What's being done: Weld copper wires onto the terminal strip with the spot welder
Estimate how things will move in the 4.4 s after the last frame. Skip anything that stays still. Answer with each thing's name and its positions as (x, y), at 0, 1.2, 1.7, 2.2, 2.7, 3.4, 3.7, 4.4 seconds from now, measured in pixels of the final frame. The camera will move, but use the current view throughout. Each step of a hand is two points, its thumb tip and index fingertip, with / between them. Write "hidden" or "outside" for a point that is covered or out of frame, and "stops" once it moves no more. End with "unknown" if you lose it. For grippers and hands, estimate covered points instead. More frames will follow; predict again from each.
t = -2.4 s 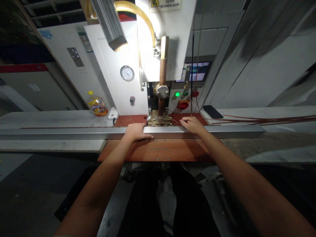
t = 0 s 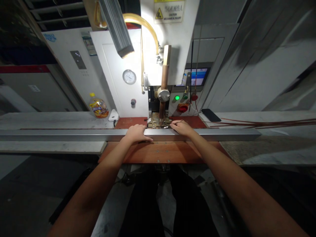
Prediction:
left hand: (153, 142)/(146, 131) (146, 142)/(142, 122) (147, 140)/(139, 131) stops

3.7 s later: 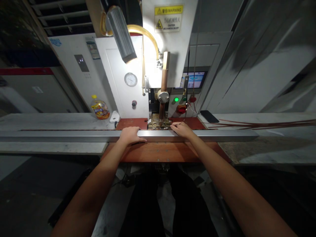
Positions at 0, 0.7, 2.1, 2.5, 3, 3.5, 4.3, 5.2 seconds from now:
right hand: (171, 126)/(170, 129) (172, 127)/(172, 132) (174, 127)/(175, 132) (175, 126)/(175, 132) (176, 127)/(177, 132) (177, 126)/(177, 132) stops

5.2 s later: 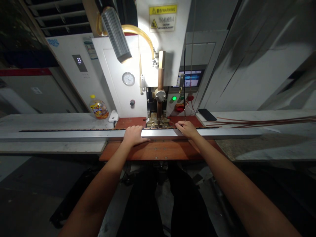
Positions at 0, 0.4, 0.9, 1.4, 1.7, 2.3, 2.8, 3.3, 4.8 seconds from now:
right hand: (176, 124)/(177, 130) (176, 123)/(177, 129) (176, 123)/(179, 128) (176, 122)/(179, 128) (175, 122)/(179, 128) (176, 120)/(177, 126) (175, 121)/(179, 127) (169, 122)/(173, 127) (168, 122)/(172, 128)

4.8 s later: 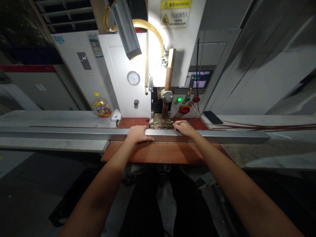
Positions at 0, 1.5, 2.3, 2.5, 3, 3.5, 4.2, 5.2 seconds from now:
left hand: (154, 140)/(145, 132) (148, 140)/(145, 123) (146, 140)/(140, 130) stops

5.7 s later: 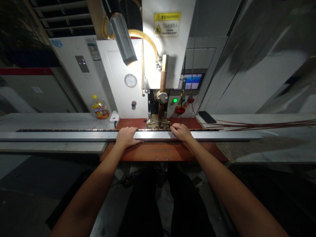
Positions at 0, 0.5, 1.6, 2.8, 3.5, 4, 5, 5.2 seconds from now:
left hand: (143, 141)/(137, 132) (144, 140)/(139, 132) (146, 141)/(139, 132) (148, 141)/(141, 132) (149, 141)/(142, 132) stops
right hand: (171, 127)/(172, 132) (173, 127)/(174, 133) (175, 127)/(176, 133) (177, 127)/(179, 133) (178, 127)/(181, 133) (178, 126)/(180, 132) stops

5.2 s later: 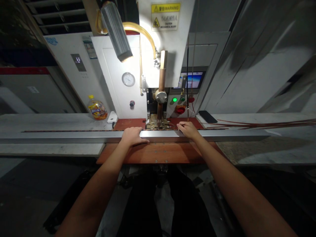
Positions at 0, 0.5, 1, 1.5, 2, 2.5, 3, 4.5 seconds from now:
left hand: (149, 142)/(143, 132) (150, 142)/(143, 132) (150, 142)/(142, 133) (150, 141)/(141, 133) (149, 141)/(141, 133) (149, 141)/(141, 133) (150, 141)/(141, 133) (143, 141)/(139, 124)
right hand: (177, 125)/(179, 131) (177, 125)/(180, 130) (177, 124)/(180, 130) (177, 124)/(180, 130) (177, 123)/(179, 130) (172, 123)/(175, 129) (169, 124)/(173, 130) (168, 125)/(170, 130)

